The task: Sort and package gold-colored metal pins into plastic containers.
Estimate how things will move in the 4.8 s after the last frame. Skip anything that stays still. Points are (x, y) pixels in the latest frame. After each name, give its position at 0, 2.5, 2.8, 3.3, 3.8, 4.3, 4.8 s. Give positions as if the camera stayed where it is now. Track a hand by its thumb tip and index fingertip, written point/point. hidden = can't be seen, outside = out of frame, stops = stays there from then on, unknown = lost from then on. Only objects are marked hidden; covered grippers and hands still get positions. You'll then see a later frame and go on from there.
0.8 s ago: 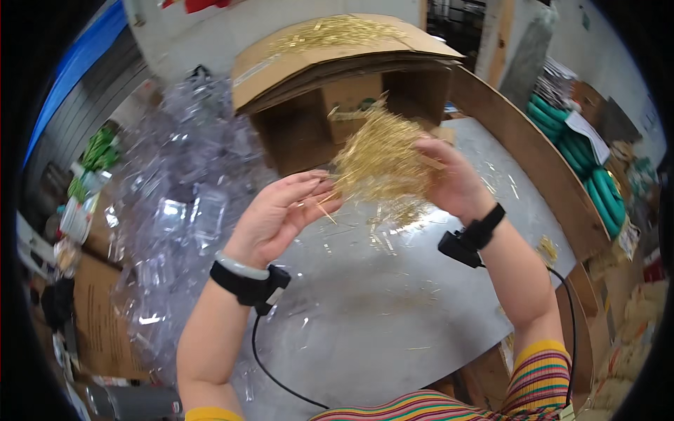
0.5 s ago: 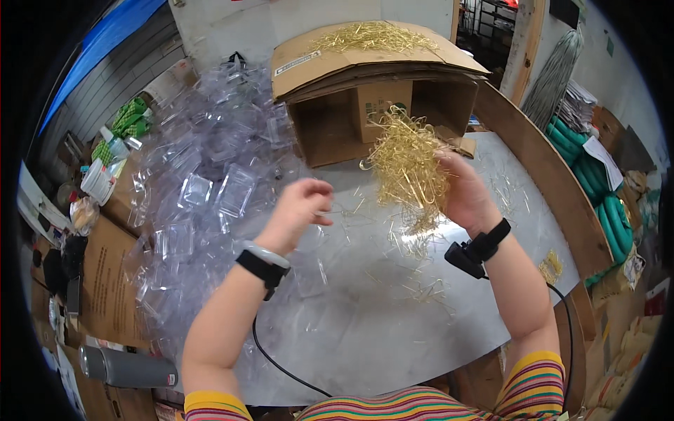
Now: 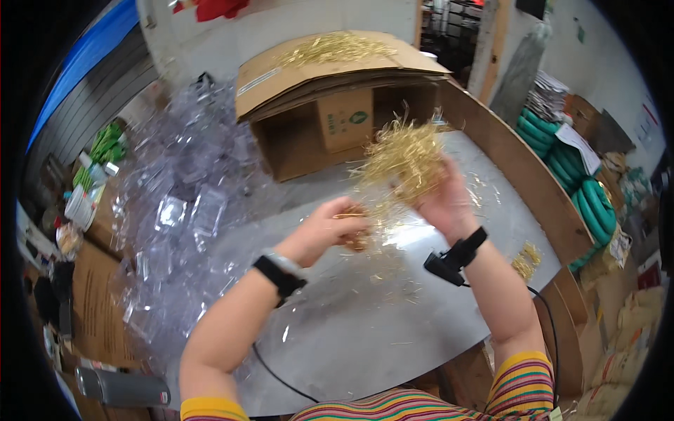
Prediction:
tangled clump of gold pins: (404, 158) (455, 175) (453, 174) (483, 190) (475, 193) (494, 150) (472, 141)
left hand: (368, 224)/(368, 218) (422, 215)/(412, 200) (415, 213)/(401, 193) (411, 237)/(398, 205) (400, 225)/(392, 205) (383, 204)/(378, 201) (331, 240)/(329, 227)
right hand: (438, 150)/(411, 145) (471, 164)/(461, 160) (473, 169)/(468, 165) (497, 187)/(477, 178) (492, 174)/(485, 171) (502, 153)/(499, 152) (503, 140)/(481, 127)

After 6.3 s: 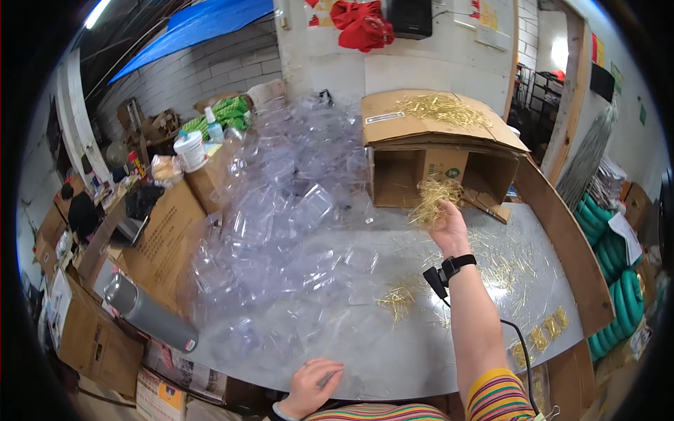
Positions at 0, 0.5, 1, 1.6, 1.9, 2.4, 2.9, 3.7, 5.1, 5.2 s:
tangled clump of gold pins: (436, 197) (424, 200) (405, 211) (464, 177) (494, 201) (510, 193) (518, 190) (554, 222) hidden hidden
left hand: (341, 375)/(341, 369) (341, 373)/(340, 369) (341, 373)/(339, 370) (335, 371)/(334, 370) (333, 371)/(332, 371) (332, 370)/(330, 367) (332, 370)/(330, 367) (327, 372)/(325, 369) (361, 378)/(353, 356) (364, 383)/(358, 355)
right hand: (435, 202)/(431, 200) (426, 203)/(426, 198) (422, 197)/(421, 190) (485, 175)/(473, 169) (501, 201)/(503, 196) (518, 199)/(518, 196) (525, 202)/(522, 197) (556, 229)/(552, 227) (436, 313)/(427, 306) (416, 332)/(409, 322)

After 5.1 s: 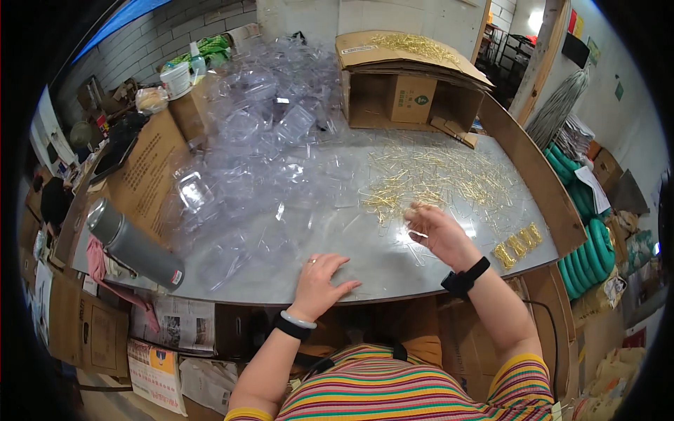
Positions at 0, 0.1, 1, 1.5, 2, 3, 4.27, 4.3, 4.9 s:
small bundle of gold pins: hidden hidden (385, 251) (379, 261) (378, 271) (381, 273) (368, 275) (369, 275) (370, 280)
left hand: (355, 284)/(345, 260) (359, 290)/(350, 259) (378, 295)/(368, 253) (370, 297)/(357, 254) (372, 297)/(371, 257) (371, 285)/(375, 263) (374, 297)/(362, 256) (374, 297)/(362, 257) (366, 296)/(367, 265)
right hand: (421, 209)/(411, 205) (404, 229)/(396, 222) (391, 287)/(393, 266) (400, 284)/(398, 265) (392, 284)/(394, 266) (404, 273)/(401, 257) (393, 286)/(388, 268) (392, 286)/(386, 270) (378, 292)/(378, 256)

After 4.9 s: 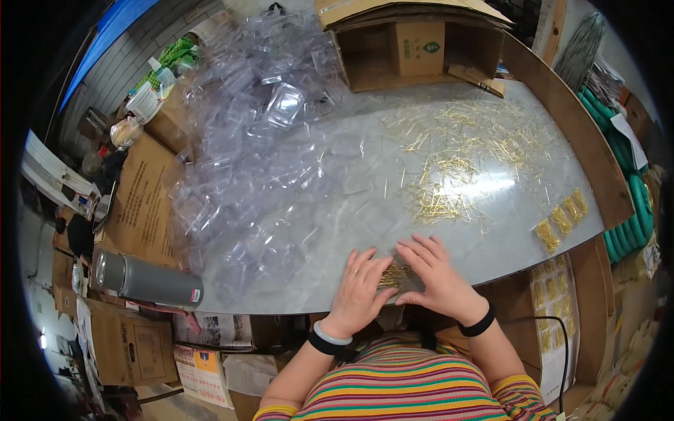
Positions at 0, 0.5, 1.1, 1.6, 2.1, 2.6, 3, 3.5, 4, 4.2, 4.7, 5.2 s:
small bundle of gold pins: (393, 275) (399, 273) (376, 274) (367, 277) (374, 276) (381, 276) (381, 274) (374, 276) (379, 274) (386, 270) (377, 277) (368, 282)
left hand: (391, 291)/(388, 258) (393, 292)/(392, 254) (381, 296)/(369, 249) (363, 298)/(358, 259) (365, 292)/(362, 262) (378, 291)/(375, 252) (380, 293)/(375, 255) (374, 292)/(366, 254) (380, 292)/(365, 261) (378, 288)/(368, 253) (374, 294)/(372, 255) (366, 293)/(359, 252)
right hand: (402, 289)/(399, 250) (425, 278)/(421, 247) (395, 291)/(385, 259) (386, 288)/(374, 267) (390, 285)/(379, 265) (386, 298)/(383, 257) (397, 284)/(386, 256) (386, 288)/(374, 255) (404, 283)/(386, 259) (414, 283)/(398, 247) (381, 291)/(378, 252) (382, 292)/(375, 264)

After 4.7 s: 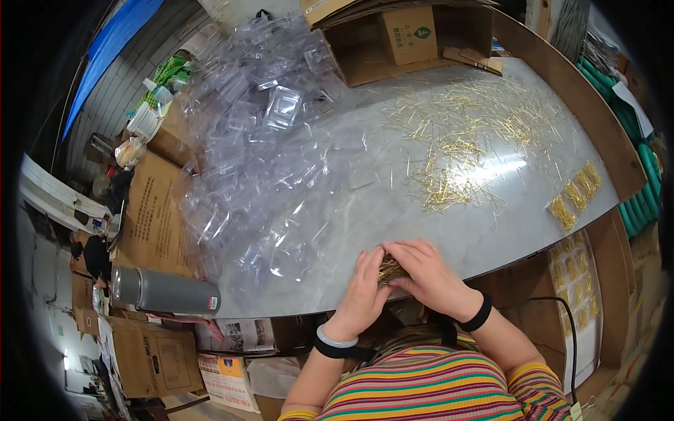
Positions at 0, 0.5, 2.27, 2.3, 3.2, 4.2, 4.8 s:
small bundle of gold pins: (391, 269) (382, 276) (415, 255) (415, 254) (392, 324) (416, 269) (414, 272)
clear plastic container: hidden hidden (373, 184) (373, 184) (392, 321) (415, 266) (414, 269)
left hand: (389, 287)/(383, 248) (380, 287)/(370, 246) (364, 197)/(356, 194) (365, 198)/(356, 196) (393, 333)/(397, 304) (413, 289)/(397, 256) (415, 290)/(400, 258)
right hand: (395, 284)/(388, 244) (396, 285)/(387, 257) (438, 260)/(422, 243) (438, 260)/(423, 242) (416, 322)/(394, 310) (430, 278)/(429, 251) (429, 277)/(423, 252)

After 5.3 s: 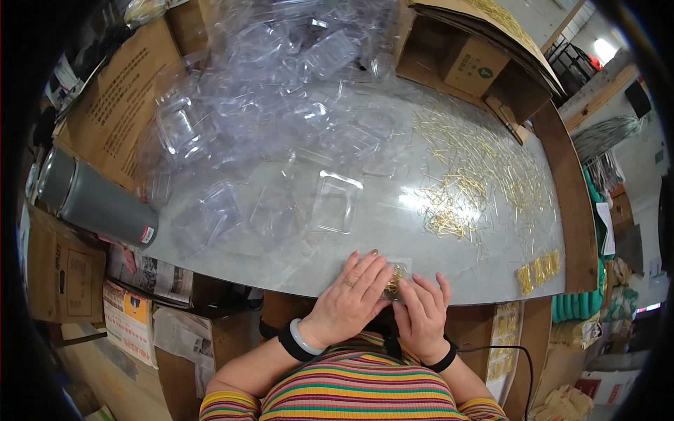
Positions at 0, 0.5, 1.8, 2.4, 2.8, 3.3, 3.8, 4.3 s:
small bundle of gold pins: (393, 283) (389, 277) (377, 276) (384, 274) (378, 273) (378, 275) (374, 283) (370, 281)
clear plastic container: (394, 280) (389, 275) (378, 274) (384, 274) (378, 273) (378, 275) (374, 283) (370, 281)
left hand: (384, 302)/(389, 268) (380, 301)/(382, 261) (364, 301)/(370, 266) (368, 297)/(373, 262) (366, 290)/(373, 269) (372, 301)/(362, 264) (375, 308)/(371, 267) (372, 308)/(362, 262)
right hand: (397, 301)/(405, 277) (397, 288)/(404, 267) (380, 299)/(387, 269) (395, 290)/(402, 279) (397, 281)/(405, 255) (396, 287)/(402, 281) (392, 265)/(394, 259) (380, 278)/(378, 263)

